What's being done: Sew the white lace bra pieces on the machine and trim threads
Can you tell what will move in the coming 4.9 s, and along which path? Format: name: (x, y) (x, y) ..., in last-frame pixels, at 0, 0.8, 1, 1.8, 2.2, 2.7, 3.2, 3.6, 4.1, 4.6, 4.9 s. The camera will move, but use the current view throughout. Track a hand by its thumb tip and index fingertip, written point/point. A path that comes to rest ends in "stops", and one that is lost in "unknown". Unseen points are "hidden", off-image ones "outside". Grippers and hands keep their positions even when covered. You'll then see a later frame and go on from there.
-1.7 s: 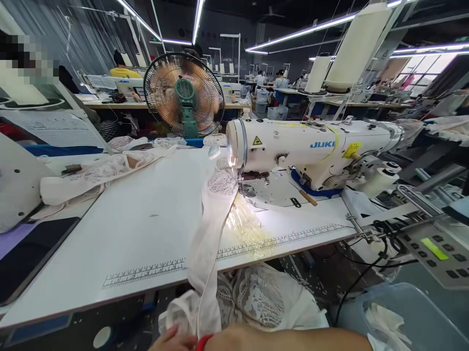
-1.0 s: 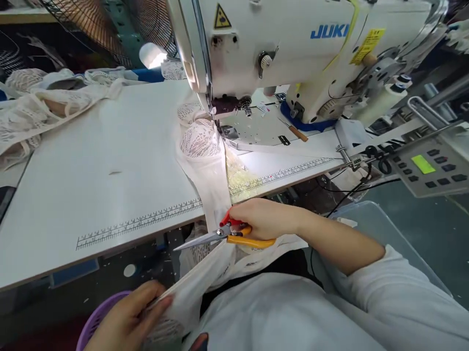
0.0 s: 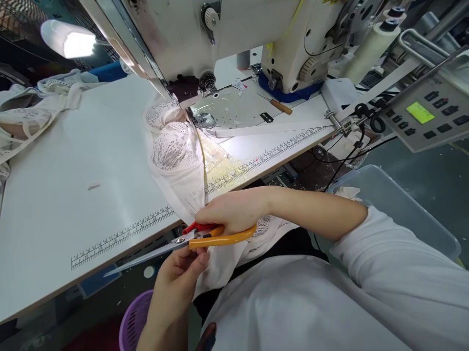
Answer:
scissors with red and orange handles: (185, 241) (183, 248) (211, 208) (237, 255) (236, 255) (237, 229) (260, 216) (262, 206) (242, 237) (250, 239) (255, 243)
white lace bra: (224, 263) (226, 267) (221, 265) (215, 269) (213, 274) (218, 266) (225, 251) (231, 241) (219, 261) (207, 269) (209, 267)
left hand: (210, 252)/(206, 256) (210, 250)/(213, 247) (203, 251)/(207, 248) (198, 258)/(203, 271) (197, 256)/(203, 272) (207, 257)/(204, 245) (205, 255)/(211, 252) (213, 246)/(217, 254) (198, 259)/(202, 258) (164, 284)/(168, 273) (165, 271)/(166, 277)
right hand: (215, 237)/(218, 230) (213, 243)/(214, 236) (214, 253)/(221, 228) (242, 294)/(257, 264) (239, 286)/(256, 262) (228, 260)/(232, 243) (254, 228)/(253, 220) (247, 218)/(246, 204) (250, 252)/(246, 238) (260, 250)/(259, 239) (262, 253)/(261, 243)

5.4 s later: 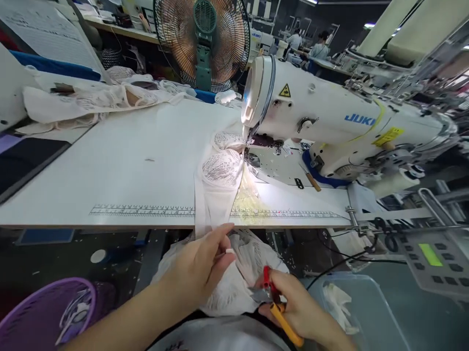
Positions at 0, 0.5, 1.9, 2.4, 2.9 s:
scissors with red and orange handles: (274, 298) (275, 246) (261, 269) stops
white lace bra: (231, 288) (249, 304) (239, 286) (238, 286) (234, 287)
left hand: (227, 253)/(235, 228) (253, 262)/(262, 229) (249, 256)/(239, 271) (249, 254)/(234, 266) (244, 252)/(229, 267)
right hand: (261, 307)/(265, 297) (252, 265)/(260, 257) (261, 298)/(271, 290) (260, 301)/(273, 287) (254, 289)/(272, 289)

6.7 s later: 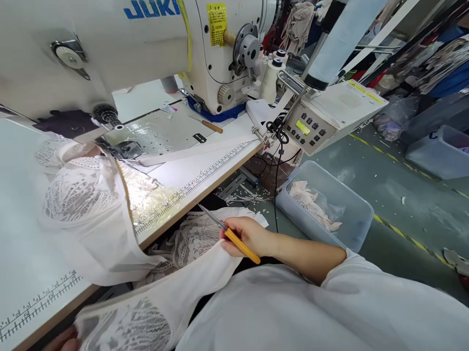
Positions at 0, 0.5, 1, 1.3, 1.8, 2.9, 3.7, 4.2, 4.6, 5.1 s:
scissors with red and orange handles: (226, 229) (225, 243) (227, 242) (225, 245) (223, 246) (213, 248) (220, 235) (269, 203) (272, 212) (283, 191)
white lace bra: (161, 307) (154, 306) (148, 304) (141, 300) (138, 302) (142, 313) (178, 294) (189, 294) (194, 290) (142, 346)
right hand: (222, 249)/(235, 240) (219, 265)/(229, 257) (227, 276)/(235, 243) (229, 270)/(232, 247) (223, 275)/(231, 247) (200, 270)/(209, 253) (206, 252)/(217, 241) (250, 224)/(259, 218) (246, 245)/(255, 238) (258, 207)/(268, 206)

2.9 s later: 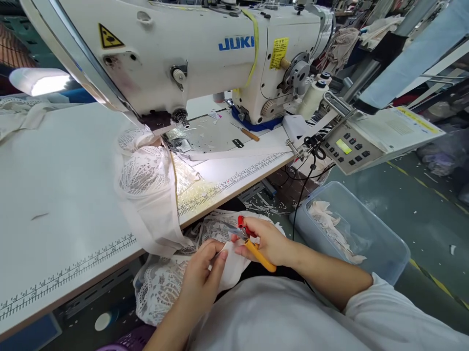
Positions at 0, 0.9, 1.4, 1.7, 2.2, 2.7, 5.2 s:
scissors with red and orange handles: (245, 239) (253, 229) (312, 206) (319, 212) (324, 199) (286, 210) (165, 327)
white lace bra: (176, 281) (204, 275) (213, 278) (218, 275) (175, 308) (210, 270) (210, 270)
white lace bra: (145, 174) (145, 174) (145, 174) (145, 174) (145, 174) (145, 174) (157, 308)
left hand: (225, 251)/(230, 261) (211, 258)/(213, 252) (162, 308)/(162, 287) (192, 315)/(188, 280) unknown
right hand: (233, 255)/(240, 243) (238, 241)/(248, 234) (290, 221)/(297, 219) (290, 237)/(296, 234) (295, 210)/(303, 211) (276, 218)/(282, 218) (188, 317)/(177, 317)

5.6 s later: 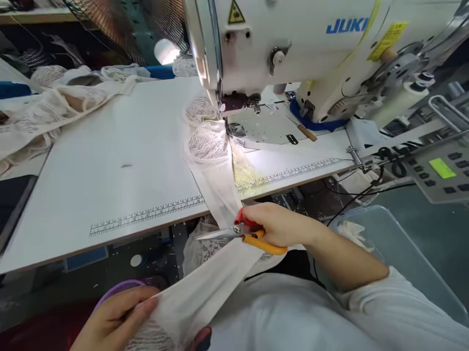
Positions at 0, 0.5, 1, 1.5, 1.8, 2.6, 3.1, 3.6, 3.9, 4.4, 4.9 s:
scissors with red and orange handles: (241, 230) (211, 240) (206, 236) (202, 241) (203, 240) (249, 259) (248, 258) (255, 246) (290, 224) (248, 255) (264, 252)
white lace bra: (194, 297) (232, 277) (247, 274) (247, 276) (246, 275) (232, 272) (237, 271) (246, 265) (241, 259) (243, 270) (232, 261)
left hand: (162, 293)/(166, 299) (220, 255)/(221, 249) (227, 260)/(219, 261) (230, 256)/(223, 253) (227, 255)/(224, 253) (224, 253)/(220, 261) (226, 251)/(222, 262) (248, 261)/(245, 249) (221, 257)/(224, 255) (235, 256)/(240, 261) (176, 268)/(187, 259)
right hand: (249, 239)/(247, 236) (230, 247)/(238, 238) (237, 248)/(237, 240) (232, 251)/(237, 236) (228, 251)/(234, 235) (254, 293)/(264, 275) (251, 287)/(264, 275) (252, 271)/(262, 251) (284, 236)/(288, 229) (260, 265)/(255, 249) (273, 264)/(273, 253)

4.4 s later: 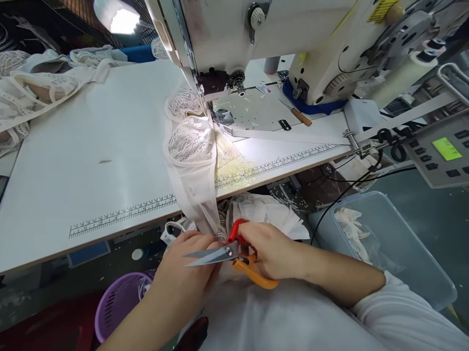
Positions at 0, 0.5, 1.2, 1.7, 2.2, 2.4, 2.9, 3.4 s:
scissors with red and orange handles: (234, 252) (251, 248) (280, 226) (279, 220) (268, 200) (266, 198) (255, 229) (256, 229)
white lace bra: (224, 271) (209, 264) (239, 267) (246, 262) (241, 263) (242, 261) (228, 262) (232, 263)
left hand: (220, 254)/(226, 258) (156, 270)/(169, 259) (223, 241)/(230, 229) (243, 230)/(245, 227) (238, 226)/(240, 247) (239, 226)/(237, 247) (232, 221)/(225, 240) (233, 221)/(221, 239)
right hand: (247, 261)/(241, 246) (261, 259)/(260, 248) (262, 242)/(257, 231) (251, 228)/(259, 222) (243, 226)/(254, 215) (238, 223)/(252, 212) (269, 260)/(265, 244) (260, 261)/(274, 244)

